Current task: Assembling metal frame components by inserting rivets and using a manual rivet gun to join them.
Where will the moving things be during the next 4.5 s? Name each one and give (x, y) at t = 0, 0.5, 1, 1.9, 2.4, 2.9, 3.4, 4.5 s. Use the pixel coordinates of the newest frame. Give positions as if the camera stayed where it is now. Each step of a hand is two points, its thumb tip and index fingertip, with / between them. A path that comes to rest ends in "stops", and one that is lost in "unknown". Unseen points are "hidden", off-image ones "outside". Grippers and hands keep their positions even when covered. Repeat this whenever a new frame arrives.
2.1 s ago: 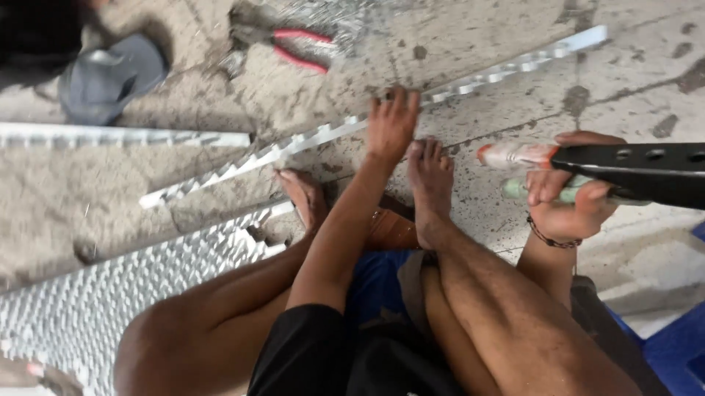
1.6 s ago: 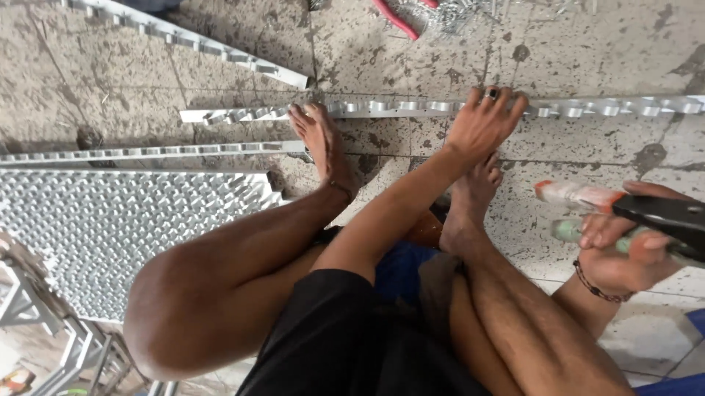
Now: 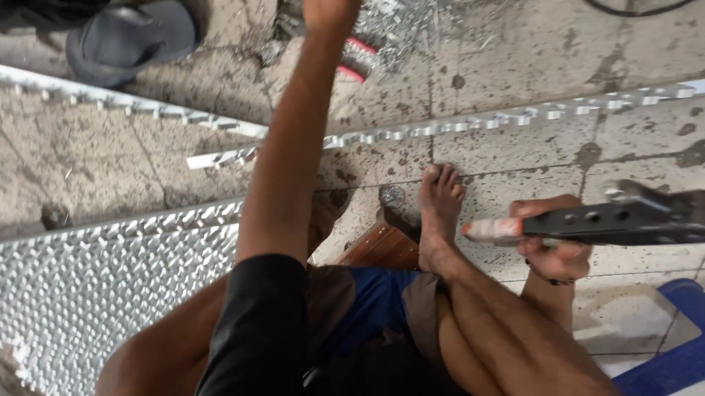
black hand rivet gun: (584, 224) (635, 231) outside (584, 174) (547, 157) (552, 152) (500, 143) (592, 158)
handful of rivets: hidden hidden hidden (453, 13) (493, 70) (476, 81) hidden (512, 154)
right hand: (569, 247)/(521, 208) (652, 249)/(593, 216) outside/(659, 237) (557, 192)/(552, 174) (520, 172)/(500, 166) (521, 163)/(507, 201) (486, 171)/(499, 178) (573, 163)/(565, 168)

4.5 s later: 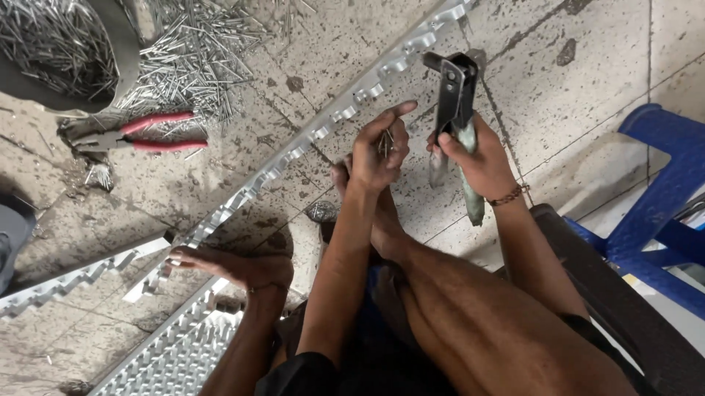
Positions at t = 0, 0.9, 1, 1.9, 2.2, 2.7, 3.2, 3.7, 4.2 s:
black hand rivet gun: (454, 116) (439, 96) (440, 92) (450, 103) (452, 105) (445, 98) (443, 100) (461, 104) (436, 164)
handful of rivets: (386, 141) (389, 131) (385, 120) hidden hidden hidden hidden hidden hidden
left hand: (389, 114)/(410, 99) (396, 104)/(428, 96) (388, 91)/(410, 82) (450, 30)/(452, 74) (465, 37)/(462, 59) (444, 38)/(448, 47) (436, 42)/(420, 84) (433, 52)/(456, 84) (306, 105)/(309, 83)
right hand: (437, 135)/(438, 133) (422, 118)/(438, 114) (423, 118)/(439, 116) (435, 155)/(445, 158) (430, 152)/(430, 147) (435, 145)/(437, 155) (437, 151)/(445, 145) (446, 178)/(452, 168) (423, 242)/(418, 204)

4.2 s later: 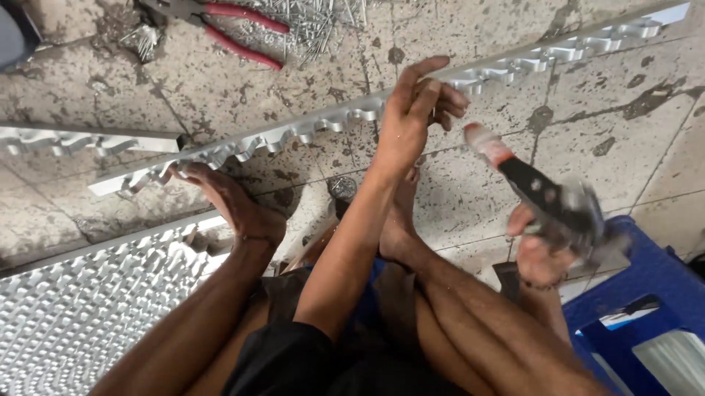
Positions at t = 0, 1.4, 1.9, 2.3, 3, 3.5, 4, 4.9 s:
black hand rivet gun: (540, 196) (515, 162) (459, 151) (454, 160) (502, 177) (497, 150) (496, 141) (500, 144)
handful of rivets: hidden (431, 108) hidden hidden hidden (462, 133) (460, 116) hidden
left hand: (434, 86)/(446, 67) (453, 94)/(463, 99) outside outside (443, 111)/(452, 126) (473, 113)/(483, 114) (464, 98)/(475, 97) (514, 70)/(509, 105)
right hand: (497, 262)/(494, 225) (495, 178)/(466, 179) (452, 176)/(470, 158) (455, 200)/(463, 187) (480, 192)/(495, 164) (467, 163)/(473, 157) (468, 148)/(475, 153) (479, 188)/(483, 164)

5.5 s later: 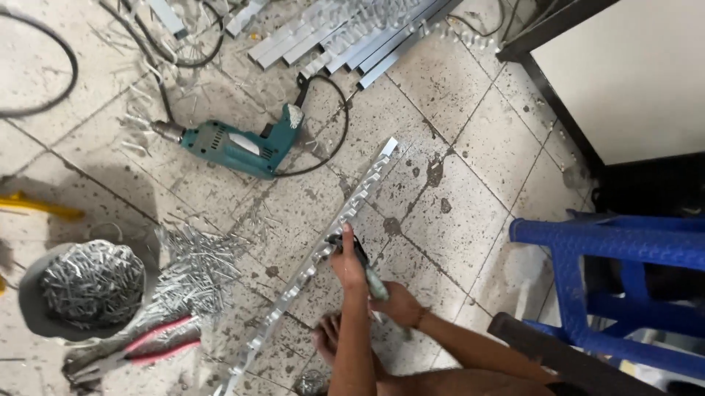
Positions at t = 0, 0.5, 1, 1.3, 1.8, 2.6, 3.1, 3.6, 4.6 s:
black hand rivet gun: (367, 270) (363, 268) (370, 271) (374, 266) (379, 270) (395, 292) (377, 299) (384, 294) (375, 298)
handful of rivets: hidden hidden hidden hidden (310, 265) (324, 296) (334, 295) hidden hidden
left hand: (347, 226)/(353, 248) (339, 222)/(346, 237) (345, 220)/(338, 241) (353, 228)/(353, 237) (286, 253)/(307, 241) (307, 275)/(329, 265) (324, 283)/(330, 266) (322, 285)/(327, 270) (308, 311)/(309, 303)
right hand: (367, 303)/(369, 302) (364, 299)/(364, 287) (370, 309)/(377, 289) (375, 296)/(380, 293) (397, 333)/(400, 328) (405, 298)/(412, 330) (387, 306)/(396, 327) (388, 303)/(405, 327) (377, 290)/(365, 315)

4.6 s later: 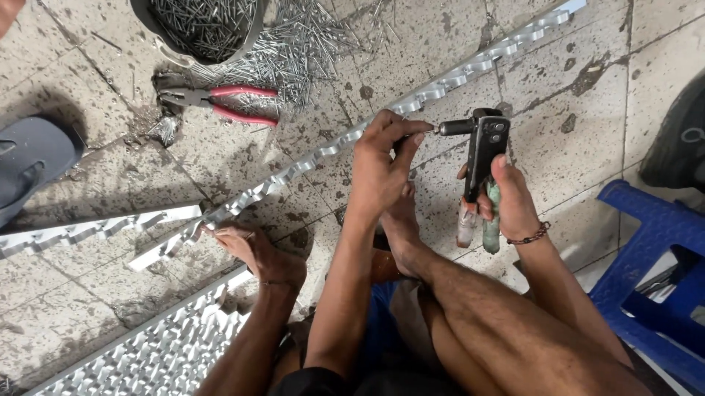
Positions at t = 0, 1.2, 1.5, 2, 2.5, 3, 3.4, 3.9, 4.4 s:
black hand rivet gun: (485, 165) (471, 165) (467, 141) (458, 136) (450, 135) (446, 135) (459, 142) stops
aluminium bar with wavy strip: (358, 134) (358, 134) (358, 134) (358, 134) (358, 134) (368, 136) (370, 124) stops
handful of rivets: hidden (428, 143) (418, 138) (416, 140) (413, 133) (411, 125) hidden hidden hidden
left hand: (420, 137)/(427, 128) (420, 128)/(434, 124) (412, 124)/(420, 114) (417, 121)/(428, 113) (431, 108)/(430, 110) (389, 104)/(412, 115) (458, 93)/(455, 110) (450, 80)/(444, 111) (460, 75)/(442, 106)
right hand: (500, 155)/(457, 179) (447, 176)/(460, 170) (452, 148)/(460, 146) (440, 140)/(450, 136) (428, 149)/(446, 143) (431, 149)/(450, 142) (450, 162)/(456, 123) (468, 186)/(473, 192) (471, 191)/(469, 187)

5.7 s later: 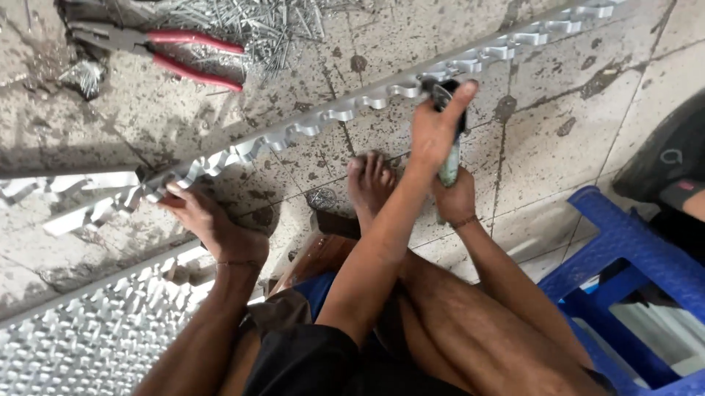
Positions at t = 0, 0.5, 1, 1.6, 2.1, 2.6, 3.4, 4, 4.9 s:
black hand rivet gun: (451, 137) (450, 161) (507, 239) (473, 281) (465, 268) (433, 243) (422, 268) (430, 191) (418, 324)
left hand: (477, 92)/(467, 110) (390, 85)/(420, 113) (346, 154)/(348, 120) (370, 190)/(380, 197) (360, 165)/(361, 150) (376, 252)/(386, 209) (308, 205)/(315, 181) (406, 151)/(416, 133) (362, 107)/(387, 100)
right hand: (426, 176)/(432, 176) (453, 234)/(457, 239) (500, 268)/(498, 204) (473, 300)/(423, 289) (453, 285)/(418, 277) (412, 262)/(404, 262) (393, 273)/(388, 296) (402, 207)/(415, 198) unknown

